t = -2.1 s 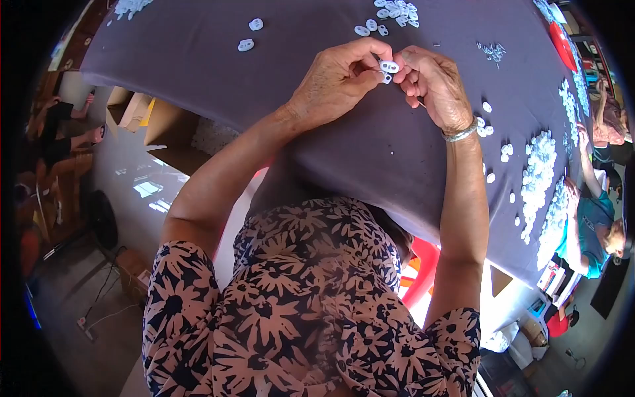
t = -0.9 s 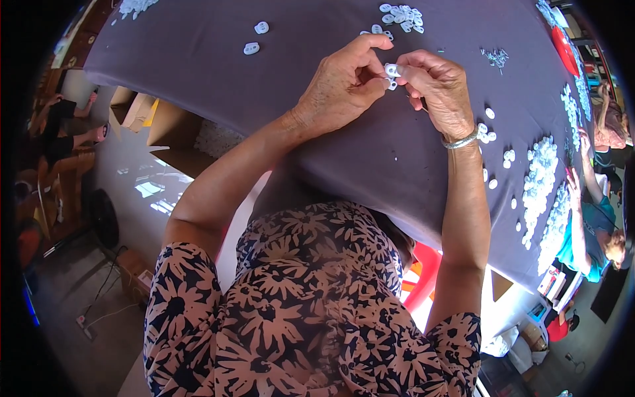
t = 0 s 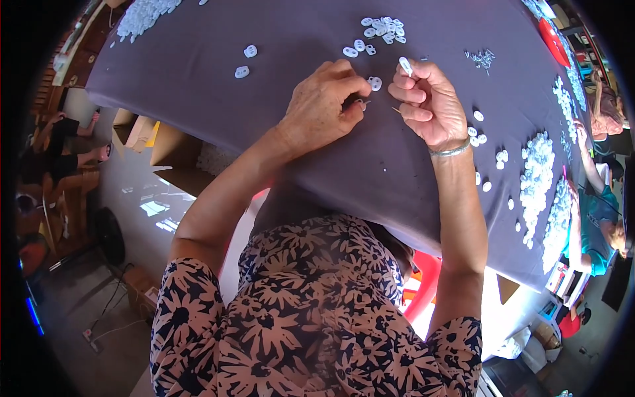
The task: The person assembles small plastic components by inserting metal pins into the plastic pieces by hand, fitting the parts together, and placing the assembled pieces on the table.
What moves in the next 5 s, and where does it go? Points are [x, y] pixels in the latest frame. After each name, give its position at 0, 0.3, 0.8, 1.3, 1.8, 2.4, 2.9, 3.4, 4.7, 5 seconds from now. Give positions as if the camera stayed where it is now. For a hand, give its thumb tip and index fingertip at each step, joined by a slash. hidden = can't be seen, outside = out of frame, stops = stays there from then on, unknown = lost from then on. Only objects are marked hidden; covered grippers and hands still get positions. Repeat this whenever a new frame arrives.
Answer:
white oval plastic shell: [405, 66] [402, 67] [393, 68] hidden hidden [362, 72] [378, 83] [376, 83] [346, 68] [351, 66]
small white plastic insert with pin: [362, 104] [361, 106] [361, 106] [361, 106] [361, 106] [361, 106] [361, 106] [361, 106] [367, 101] [370, 85]
left hand: [358, 104]/[364, 95] [373, 72]/[383, 46] [384, 67]/[399, 59] [371, 66]/[394, 60] [378, 73]/[399, 67] [356, 74]/[370, 41] [368, 84]/[382, 52] [368, 83]/[390, 71] [341, 68]/[347, 61] [345, 64]/[351, 60]
right hand: [412, 63]/[408, 72] [410, 62]/[405, 72] [405, 68]/[398, 75] [399, 69]/[391, 62] [392, 76]/[386, 71] [404, 76]/[399, 72] [406, 68]/[400, 66] [388, 77]/[378, 66] [377, 101]/[369, 95] [381, 81]/[377, 75]

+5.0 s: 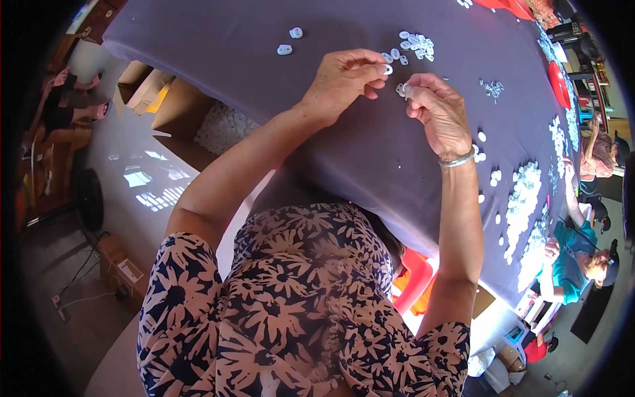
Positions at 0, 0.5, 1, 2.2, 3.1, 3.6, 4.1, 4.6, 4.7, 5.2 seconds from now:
white oval plastic shell: [387, 69] [396, 77] [397, 78] [402, 76] [398, 86] [397, 94] [401, 98] [400, 99] [402, 98] [404, 89]
small white plastic insert with pin: [402, 90] [408, 79] [413, 79] [409, 83] [397, 92] [393, 99] [397, 103] [395, 102] [397, 102] [399, 95]
left hand: [383, 67]/[388, 65] [391, 74]/[393, 72] [395, 76]/[396, 76] [394, 78]/[398, 71] [395, 81]/[398, 80] [391, 84]/[394, 78] [401, 91]/[401, 80] [392, 86]/[397, 78] [393, 87]/[398, 79] [395, 84]/[397, 71]
right hand: [411, 89]/[408, 83] [414, 82]/[415, 78] [417, 82]/[421, 81] [409, 88]/[409, 83] [394, 95]/[400, 81] [386, 103]/[398, 86] [390, 103]/[402, 85] [387, 104]/[403, 85] unknown

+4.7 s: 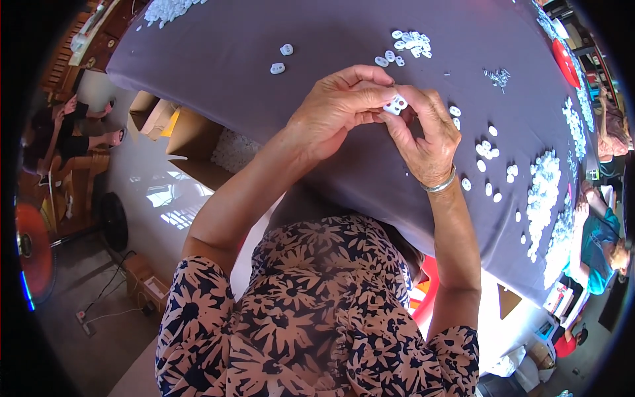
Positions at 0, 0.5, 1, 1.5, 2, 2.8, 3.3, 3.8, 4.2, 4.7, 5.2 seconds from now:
white oval plastic shell: [398, 102] [400, 93] [398, 83] [401, 81] [400, 81] [400, 106] [399, 114] [401, 111] [400, 120] [394, 115] [289, 51]
left hand: [387, 93]/[392, 84] [388, 89]/[389, 75] [388, 84]/[384, 68] [391, 80]/[386, 65] [390, 80]/[388, 67] [394, 99]/[395, 79] [394, 107]/[396, 85] [399, 106]/[402, 88] [396, 111]/[401, 92] [390, 107]/[397, 87] [286, 42]/[286, 39]

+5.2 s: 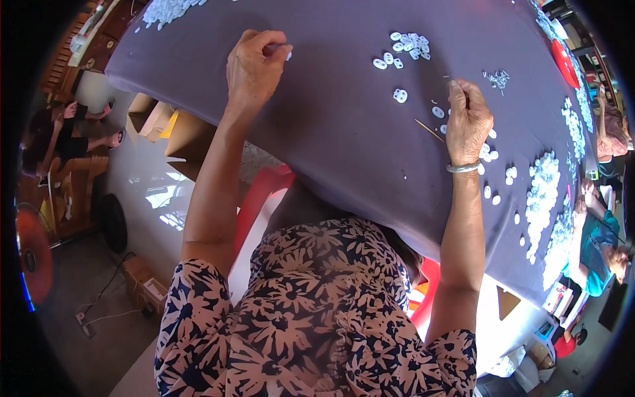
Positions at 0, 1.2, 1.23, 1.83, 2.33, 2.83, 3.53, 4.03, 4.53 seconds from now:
white oval plastic shell: [288, 54] [269, 54] stops
small white plastic insert: [398, 64] [402, 86] [404, 88] [408, 100] [411, 87] [402, 94] [400, 94] [394, 93] [395, 88]
left hand: [285, 44]/[285, 41] [402, 87]/[400, 62] [403, 89]/[400, 63] [399, 93]/[409, 87] [391, 84]/[396, 71] [391, 95]/[397, 76] [396, 92]/[397, 72] [392, 93]/[397, 67] [394, 88]/[395, 60]
right hand: [453, 83]/[452, 87] [411, 85]/[410, 86] [411, 87]/[410, 87] [408, 103]/[404, 92] [404, 89]/[407, 92] [401, 99]/[402, 101] [407, 97]/[403, 95] [451, 77]/[451, 72] [437, 70]/[437, 70]

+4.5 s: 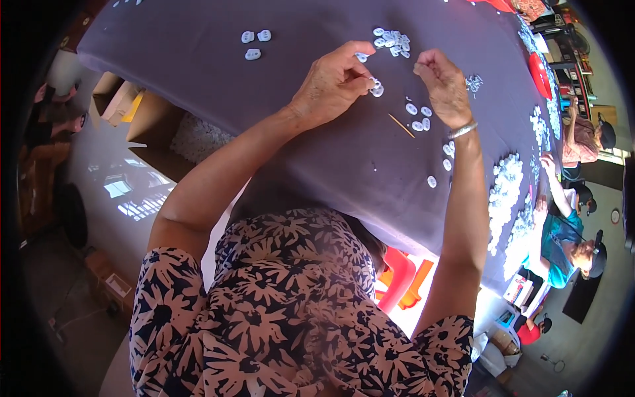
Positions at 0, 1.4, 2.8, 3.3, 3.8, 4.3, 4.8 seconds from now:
small white plastic insert: [374, 82] [376, 86] [371, 81] [364, 72] [366, 72] [371, 71] [379, 86]
white plastic cord lock: [378, 89] [378, 89] [378, 89] [375, 90] [382, 94] [389, 99] [389, 99]
left hand: [371, 82]/[375, 55] [371, 84]/[371, 52] [366, 79]/[362, 50] [359, 72]/[357, 46] [360, 72]/[357, 47] [364, 71]/[363, 43] [373, 84]/[376, 56]
right hand: [415, 69]/[415, 68] [382, 74]/[377, 73] [411, 63]/[391, 70] [378, 84]/[383, 78] [377, 88]/[384, 80] [391, 77]/[394, 80] [395, 77]/[389, 69]

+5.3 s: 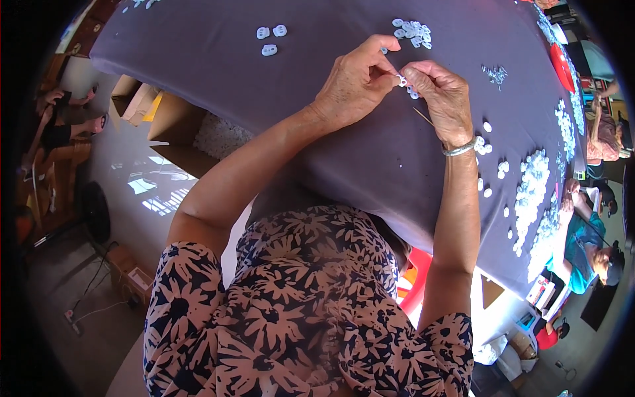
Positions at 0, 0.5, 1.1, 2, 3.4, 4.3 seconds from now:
small white plastic insert: [402, 81] [401, 82] [397, 82] [398, 75] [388, 68] [369, 51]
small metal pin: hidden hidden hidden hidden [388, 60] [367, 43]
left hand: [395, 80]/[397, 49] [396, 80]/[395, 48] [393, 79]/[382, 52] [392, 70]/[379, 49] [380, 67]/[384, 40] [359, 53]/[354, 21]
right hand: [407, 71]/[403, 70] [405, 71]/[401, 71] [396, 69]/[398, 74] [408, 57]/[402, 68] [425, 75]/[426, 73] [383, 54]/[385, 46]

